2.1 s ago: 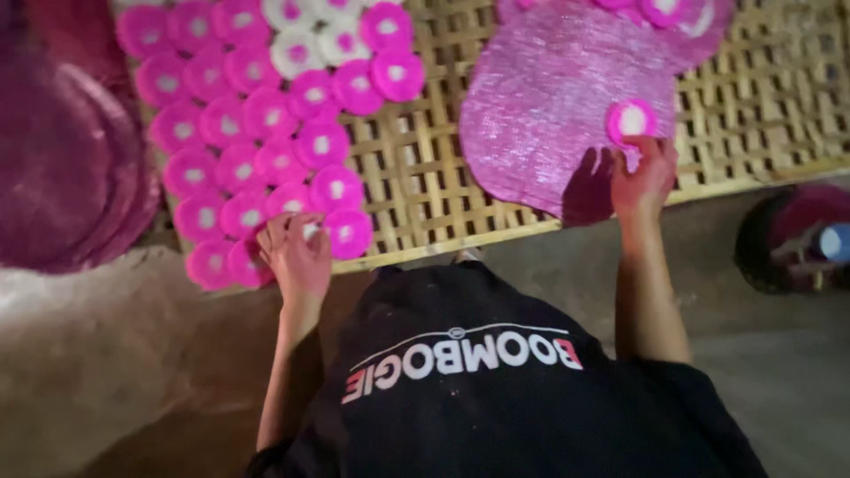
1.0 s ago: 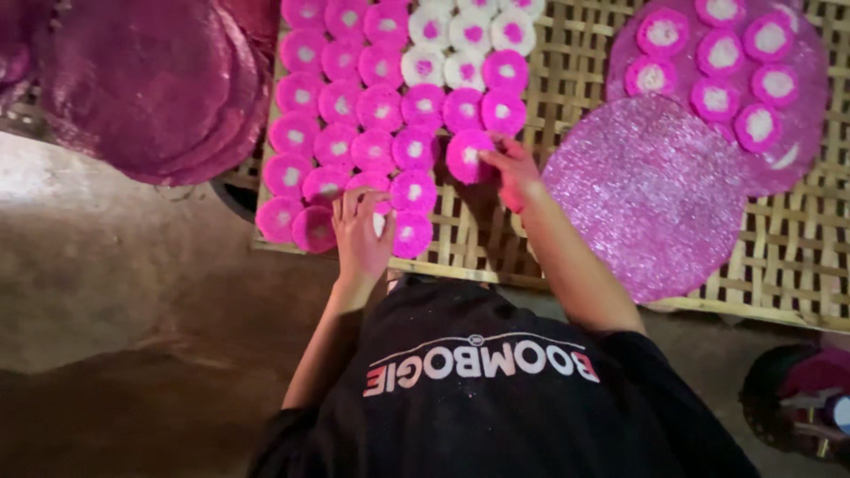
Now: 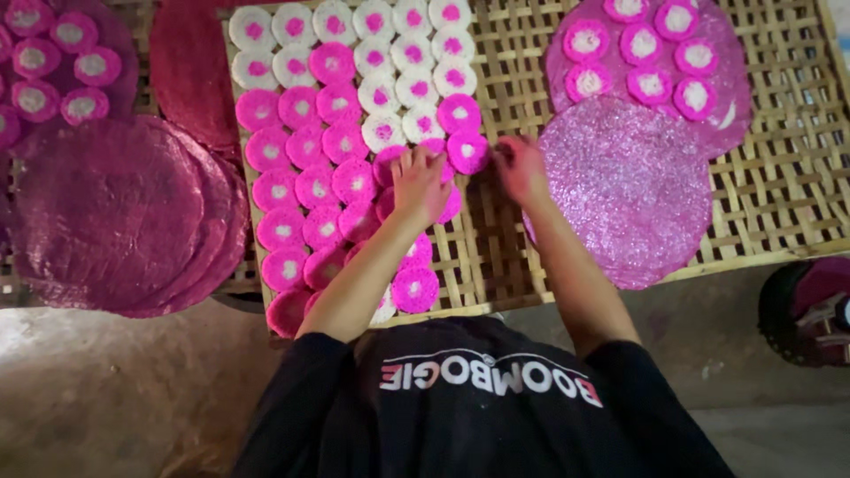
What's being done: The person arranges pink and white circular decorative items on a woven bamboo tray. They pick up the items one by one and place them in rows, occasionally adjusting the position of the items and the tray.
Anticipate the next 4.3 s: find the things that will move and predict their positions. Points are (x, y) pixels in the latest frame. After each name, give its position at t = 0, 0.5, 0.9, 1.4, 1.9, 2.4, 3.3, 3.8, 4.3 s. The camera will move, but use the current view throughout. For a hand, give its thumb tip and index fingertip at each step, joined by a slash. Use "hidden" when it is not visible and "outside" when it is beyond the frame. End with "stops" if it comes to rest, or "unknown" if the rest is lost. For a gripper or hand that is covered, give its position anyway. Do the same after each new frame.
round pink plastic sheet: (622, 190) (622, 190) (622, 190) (573, 190) (181, 137) (99, 197) (173, 292) stops
round pink plastic sheet: (644, 64) (644, 64) (644, 64) (644, 64) (644, 64) (644, 64) (623, 102) (625, 141) (628, 253)
pink disc with white centre: (588, 84) (588, 84) (588, 84) (588, 84) (588, 84) (588, 84) (588, 84) (588, 84) (491, 226)
left hand: (450, 185)/(442, 155) (451, 183)/(444, 148) (426, 214)/(417, 188) (512, 226)/(492, 172) (138, 211)/(110, 201) (78, 263)/(69, 277) (388, 211)/(364, 195) (421, 238)/(413, 220) (484, 231)/(465, 204)
right hand: (497, 155)/(501, 145) (470, 141)/(487, 134) (666, 179)/(721, 173) (609, 177)/(616, 174) (440, 215)/(433, 181) (506, 199)/(504, 175) (533, 162)/(536, 152) (546, 199)/(543, 201) (535, 243)/(532, 231)

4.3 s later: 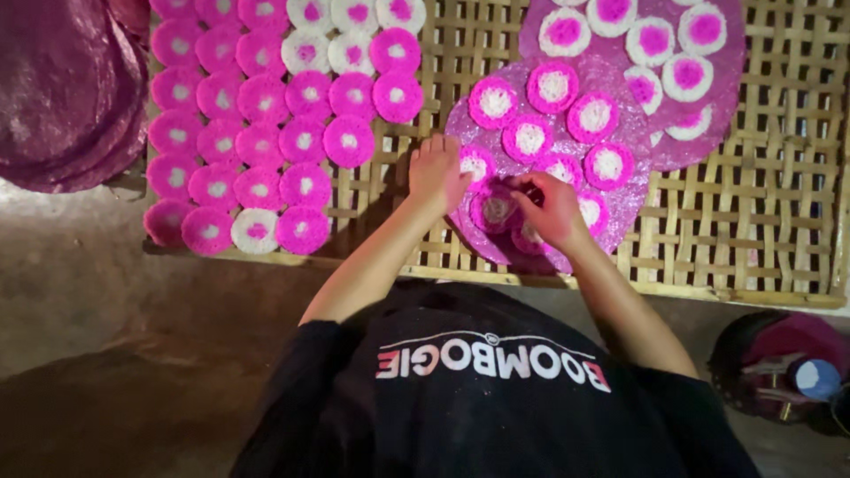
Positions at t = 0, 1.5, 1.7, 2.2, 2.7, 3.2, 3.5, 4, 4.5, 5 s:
pink disc with white centre: (494, 102) (555, 102) (549, 104) (434, 190) (423, 169) stops
pink disc with white centre: (473, 167) (451, 129) stops
pink disc with white centre: (495, 210) (495, 210) (495, 210) (495, 210) (495, 210) (566, 180) (498, 178) (411, 215) (407, 222) (407, 222)
left hand: (467, 176)/(455, 144) (433, 204)/(430, 181) (465, 203)/(464, 183) (429, 185)/(437, 173) (417, 172)/(416, 149) (446, 190)/(447, 173) (472, 202)/(489, 205) (434, 230)/(432, 197) (419, 219)/(418, 197) (427, 216)/(421, 197)
right hand: (515, 198)/(515, 186) (569, 104)/(579, 73) (552, 107)/(562, 95) (469, 193)/(470, 179) (449, 172)/(454, 151) (575, 190)/(588, 172) (519, 210)/(520, 200) (458, 222)/(456, 212) (460, 191)/(459, 177) (449, 172)/(457, 152)

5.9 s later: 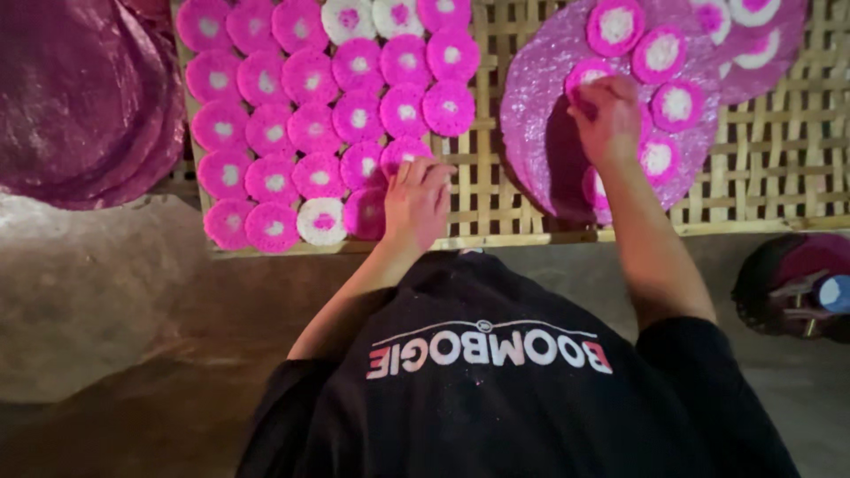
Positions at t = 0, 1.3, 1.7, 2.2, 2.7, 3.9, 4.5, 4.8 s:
round pink plastic sheet: (611, 106) (611, 106) (611, 106) (611, 106) (611, 106) (590, 125) (601, 94) (592, 100)
pink disc with white centre: (615, 27) (615, 27) (615, 27) (615, 27) (615, 27) (599, 22) outside outside
pink disc with white centre: (590, 84) (435, 157) stops
pink disc with white centre: (599, 187) (599, 187) (587, 178) (507, 196) (438, 208) (415, 214) hidden hidden
left hand: (448, 187)/(451, 171) (406, 191)/(407, 175) (420, 155)/(409, 146) (418, 156)/(407, 142) (416, 203)/(413, 187) (490, 155)/(488, 125) (513, 125)/(518, 105) (516, 126)/(520, 99)
right hand: (572, 109)/(580, 94) (503, 149)/(512, 127) (576, 195)/(581, 186) (535, 190)/(534, 168) (460, 202)/(459, 174) (590, 38)/(598, 35) outside outside

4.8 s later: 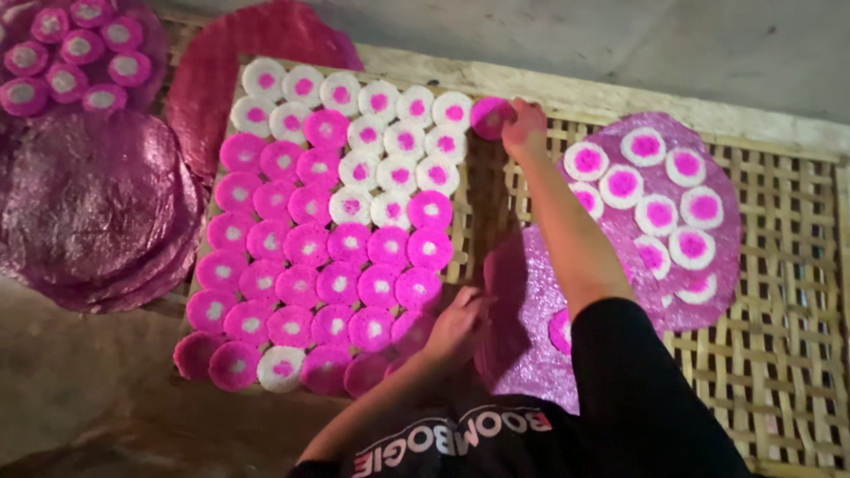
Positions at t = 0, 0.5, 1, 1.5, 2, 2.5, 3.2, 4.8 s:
round pink plastic sheet: (551, 321) (414, 328) (358, 306) stops
pink disc with white centre: (491, 117) (478, 146) stops
pink disc with white centre: (594, 291) (594, 291) (386, 261) (481, 176) (483, 163) (463, 184) stops
pink disc with white centre: (595, 354) (595, 354) (595, 354) (595, 354) (595, 354) (595, 354) (420, 302) (425, 268)
pink disc with white centre: (563, 331) (563, 331) (369, 313) (384, 314) (392, 277) (446, 253) (473, 199) (449, 220)
pink disc with white centre: (581, 394) (581, 394) (581, 394) (581, 394) (581, 394) (581, 394) (581, 394) (445, 394)
left hand: (488, 321)/(494, 299) (328, 330)/(328, 289) (345, 319)/(344, 292) (373, 316)/(372, 302) (390, 280)/(388, 270) (449, 279)/(443, 257) (422, 301)/(416, 285) (360, 269)/(355, 254)
right hand: (511, 118)/(517, 102) (636, 249)/(637, 234) (395, 287)/(391, 278) (501, 168)/(499, 160) (490, 163)/(506, 144) (472, 235)/(459, 233) (478, 196)/(493, 175) (494, 346)/(475, 344)

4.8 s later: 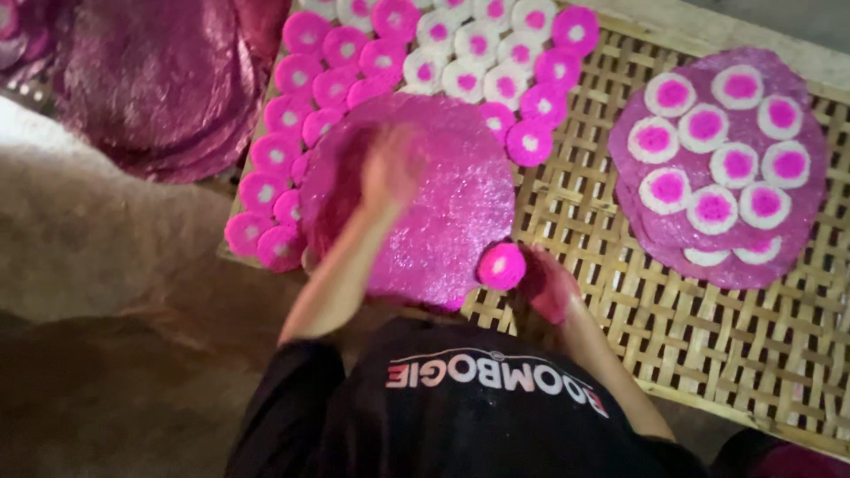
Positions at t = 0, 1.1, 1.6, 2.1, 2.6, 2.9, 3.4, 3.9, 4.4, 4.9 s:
round pink plastic sheet: (409, 199) (266, 210) (260, 178) (137, 83) (169, 67) (160, 87) stops
round pink plastic sheet: (719, 157) (719, 157) (719, 157) (719, 157) (719, 157) (719, 157) (684, 122) (656, 171) (640, 239) (640, 239)
pink disc with white centre: (501, 266) (522, 160) (531, 150) (496, 159) stops
white disc with pink centre: (669, 94) (669, 94) (669, 94) (669, 94) (669, 94) (669, 94) (669, 94) (669, 94) (565, 197) (549, 242)
left hand: (415, 147)/(412, 130) (157, 201)/(161, 208) (139, 156)/(138, 157) (30, 74)/(17, 67) (81, 45)/(45, 57) (195, 26)/(145, 6) (349, 133)/(338, 109) (404, 207)/(405, 184) (546, 189)/(568, 162) (541, 276)/(536, 242)
right hand: (535, 250)/(514, 248) (523, 162)/(544, 135) (550, 115)/(561, 111) (614, 122)/(626, 121) (604, 213)/(594, 213) (617, 202)/(609, 204) (604, 192)/(617, 186) (610, 249)/(605, 245) (589, 249)/(585, 236) (571, 235)/(554, 220)

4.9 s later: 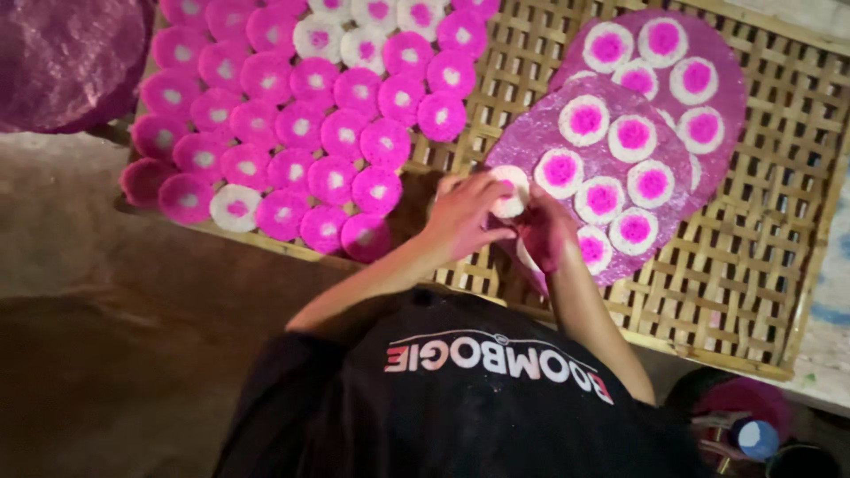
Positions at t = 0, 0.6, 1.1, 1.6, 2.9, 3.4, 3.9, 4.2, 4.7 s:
white disc with pink centre: (506, 190) (422, 153) (435, 153) stops
white disc with pink centre: (595, 46) (595, 46) (529, 191) (506, 222) (437, 199) stops
white disc with pink centre: (559, 173) (559, 173) (559, 173) (559, 173) (580, 163) (469, 237) (444, 249) stops
left hand: (505, 232)/(499, 198) (391, 206)/(386, 192) (520, 193)/(520, 166) (502, 249)/(506, 228) (467, 219)/(471, 203) (448, 219)/(476, 221) (436, 271)/(427, 235) (424, 267)/(421, 241) (428, 252)/(434, 230)
right hand: (534, 191)/(518, 178) (449, 160)/(457, 134) (580, 203)/(596, 186) (539, 228)/(524, 219) (593, 164)/(604, 149) (493, 257)/(497, 236) (456, 249)/(460, 225) (464, 242)/(470, 212) (509, 227)/(507, 207)

